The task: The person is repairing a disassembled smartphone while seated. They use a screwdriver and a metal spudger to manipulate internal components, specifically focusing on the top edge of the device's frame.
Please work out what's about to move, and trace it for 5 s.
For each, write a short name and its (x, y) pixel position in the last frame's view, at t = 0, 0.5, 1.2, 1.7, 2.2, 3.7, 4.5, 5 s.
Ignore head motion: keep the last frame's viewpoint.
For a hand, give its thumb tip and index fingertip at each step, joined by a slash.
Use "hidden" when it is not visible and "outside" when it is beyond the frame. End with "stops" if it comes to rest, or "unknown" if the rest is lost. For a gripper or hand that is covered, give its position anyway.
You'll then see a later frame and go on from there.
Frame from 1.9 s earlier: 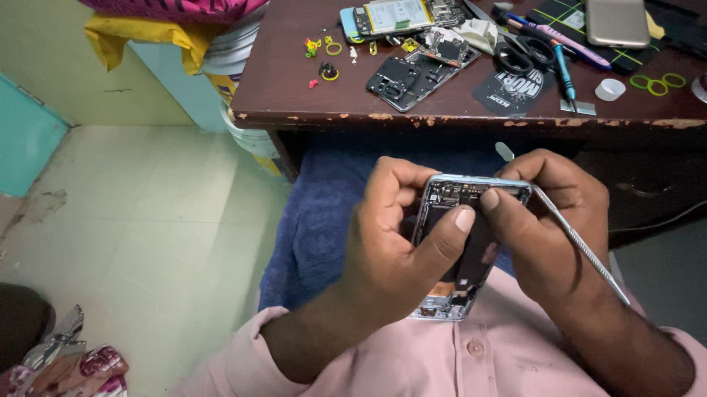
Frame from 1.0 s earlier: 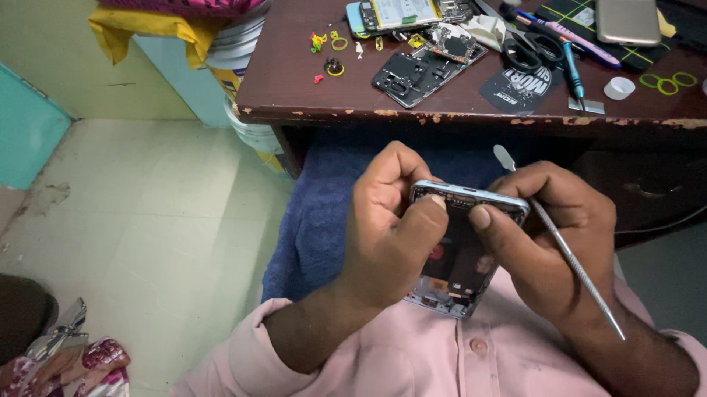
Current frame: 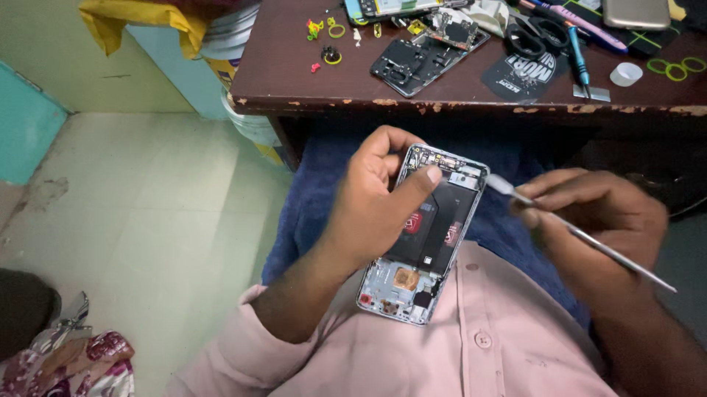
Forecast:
metal spudger: (579, 233) (562, 254) (511, 265) (504, 264) (554, 226) (559, 221) stops
left hand: (437, 168)/(429, 150) (445, 175)/(433, 157) (443, 175)/(432, 161) (447, 177)/(433, 162) (431, 173)/(427, 159) (442, 176)/(438, 159) stops
right hand: (532, 214)/(545, 207) (512, 223)/(537, 218) (468, 225)/(504, 237) (463, 227)/(497, 241) (505, 207)/(525, 207) (510, 199)/(530, 204) (514, 200)/(535, 211) (512, 200)/(536, 208)

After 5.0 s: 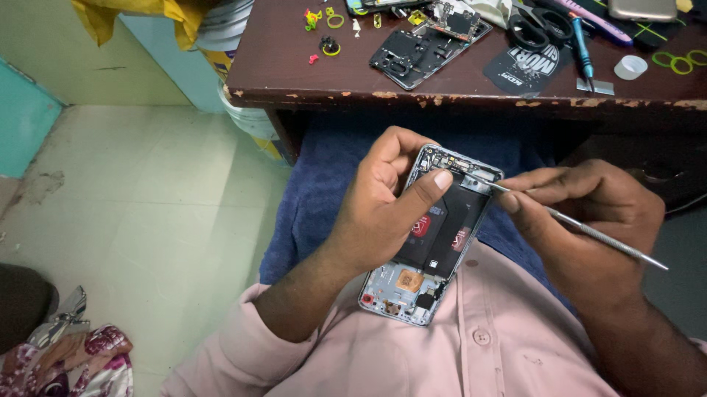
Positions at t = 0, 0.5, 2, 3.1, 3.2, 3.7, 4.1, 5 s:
open smartphone frame with battery: (432, 234) (433, 235) (423, 233) (401, 228) (404, 229) (414, 230) (427, 226) (408, 170)
metal spudger: (564, 218) (564, 216) (639, 183) (643, 81) (633, 80) (605, 62) (611, 59) (611, 59)
left hand: (445, 174)/(440, 157) (447, 175)/(442, 157) (425, 158)/(422, 155) (364, 172)/(400, 157) (360, 159)/(430, 154) (355, 174)/(434, 166) (366, 174)/(450, 194) (413, 197)/(406, 155)
right hand: (511, 196)/(536, 204) (507, 193)/(528, 197) (600, 154)/(623, 161) (616, 109)/(628, 99) (618, 100)/(628, 91) (614, 88)/(617, 87) (530, 133)/(524, 111) (446, 217)/(446, 170)

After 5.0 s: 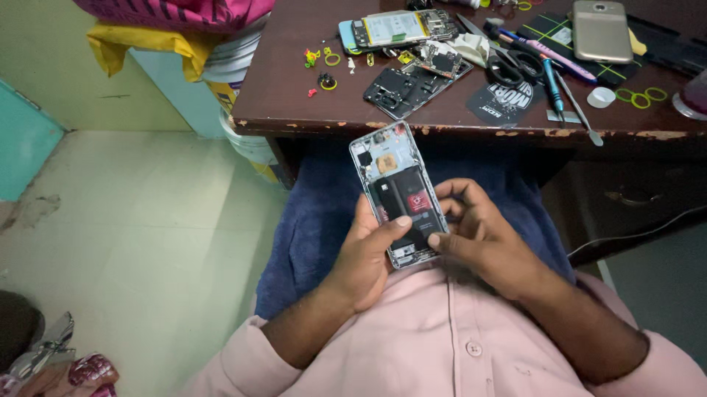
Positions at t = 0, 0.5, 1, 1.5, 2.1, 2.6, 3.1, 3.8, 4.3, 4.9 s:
open smartphone frame with battery: (399, 195) (409, 201) (416, 204) stops
black plastic motherboard cover: (388, 88) (388, 88) (388, 88) (407, 55) (365, 81) (362, 86) stops
left hand: (404, 220)/(397, 181) (394, 221)/(405, 184) (400, 224)/(413, 189) (401, 225)/(413, 190) (399, 221)/(413, 187) (394, 225)/(408, 195) stops
right hand: (435, 238)/(433, 195) (467, 102)/(476, 99) (420, 91)/(415, 56) (400, 55)/(407, 32) (370, 101)/(389, 31) (400, 98)/(383, 93) (405, 104)/(395, 92) (497, 25)/(497, 20) (442, 51)/(447, 18) (446, 48)/outside

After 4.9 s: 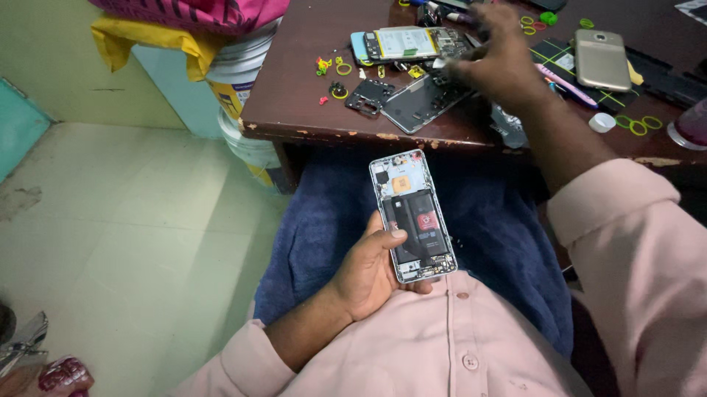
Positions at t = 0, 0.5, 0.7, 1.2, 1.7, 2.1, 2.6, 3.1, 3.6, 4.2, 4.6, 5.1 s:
phone motherboard: (453, 68) (513, 66) (520, 66) (524, 69) (528, 72) stops
right hand: (449, 66)/(470, 8) (515, 74)/(545, 22) (517, 58)/(517, 38) (473, 99)/(480, 95) (462, 98)/(470, 96) (454, 106)/(460, 101) (458, 100)/(463, 98) (447, 95)/(454, 95) (452, 122)/(455, 115) (458, 92)/(467, 93) (451, 79)/(446, 68) (441, 94)/(433, 65)

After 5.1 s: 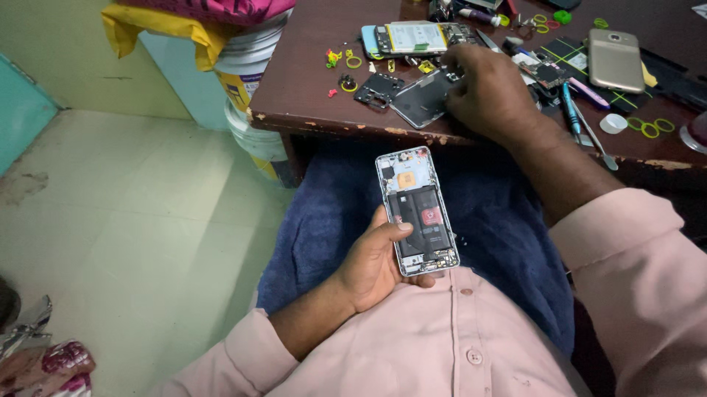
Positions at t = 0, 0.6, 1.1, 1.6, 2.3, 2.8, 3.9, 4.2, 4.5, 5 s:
open smartphone frame with battery: (418, 211) (415, 210) (415, 211) (414, 210) (412, 210) (409, 211) (409, 211) (409, 209) (413, 190) (423, 184)
black loudspeaker module: hidden hidden hidden hidden hidden hidden (443, 78) (461, 89) (488, 211) (521, 210)
left hand: (406, 225)/(417, 199) (404, 224)/(415, 200) (404, 224)/(414, 200) (403, 223)/(416, 199) (402, 225)/(414, 202) (400, 225)/(410, 201) (400, 225)/(411, 203) (400, 227)/(409, 200) (405, 235)/(409, 177) (433, 254)/(418, 179)
right hand: (454, 91)/(448, 61) (465, 77)/(466, 48) (474, 53)/(469, 46) (459, 70)/(466, 64) (440, 87)/(428, 74) (431, 92)/(428, 82) (431, 95)/(427, 80) (459, 59)/(444, 81) (498, 215)/(490, 194) (551, 217)/(563, 193)

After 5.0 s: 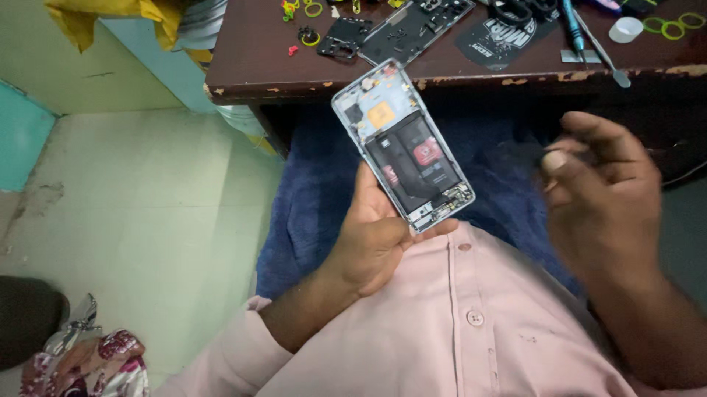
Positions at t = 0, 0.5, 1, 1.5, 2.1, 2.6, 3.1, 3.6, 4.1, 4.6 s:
black loudspeaker module: (519, 157) (454, 209) (443, 217) (444, 219) (440, 218) (440, 218) (437, 219) (439, 217) (438, 219) (441, 222)
left hand: (422, 223)/(398, 140) (417, 232)/(396, 143) (422, 234)/(407, 146) (428, 229)/(413, 151) (432, 224)/(413, 155) (421, 228)/(410, 153) (414, 219)/(403, 150) (419, 220)/(402, 152) (423, 222)/(404, 156) (419, 228)/(399, 149)
right hand: (555, 160)/(567, 130) (498, 188)/(493, 185) (481, 203)/(477, 197) (476, 202)/(476, 200) (468, 204)/(470, 197) (467, 205)/(468, 188) (463, 208)/(464, 192) (463, 207)/(467, 186) (462, 208)/(464, 189) (465, 207)/(452, 196)

